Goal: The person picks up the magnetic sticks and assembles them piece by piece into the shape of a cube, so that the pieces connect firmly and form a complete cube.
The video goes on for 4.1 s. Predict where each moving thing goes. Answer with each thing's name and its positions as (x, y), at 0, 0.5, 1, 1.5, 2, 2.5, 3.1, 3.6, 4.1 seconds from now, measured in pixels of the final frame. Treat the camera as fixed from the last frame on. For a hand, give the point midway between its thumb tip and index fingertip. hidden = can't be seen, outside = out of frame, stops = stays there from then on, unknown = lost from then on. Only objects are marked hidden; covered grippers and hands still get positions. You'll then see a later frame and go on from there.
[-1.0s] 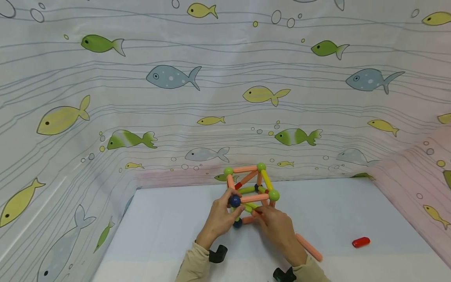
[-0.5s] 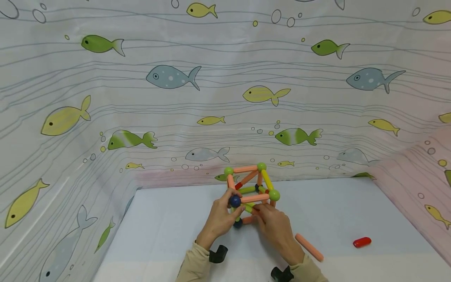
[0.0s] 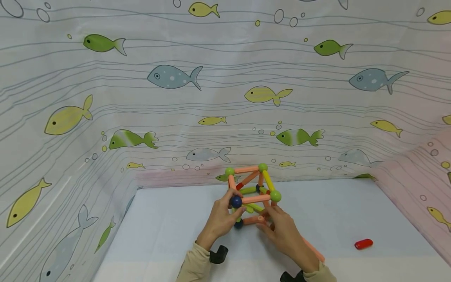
long orange magnetic stick: (313, 250) (313, 250) (313, 250) (313, 250) (309, 245) (306, 240) (294, 190) (252, 183) (245, 188)
right hand: (255, 220) (266, 221) (261, 217) (255, 214) (267, 224) (297, 236) (296, 182) (256, 173) (247, 177)

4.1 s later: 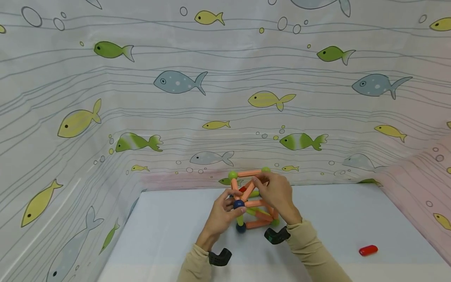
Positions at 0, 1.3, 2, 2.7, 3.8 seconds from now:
short red magnetic stick: (368, 251) hidden (268, 173) (261, 177) (260, 179)

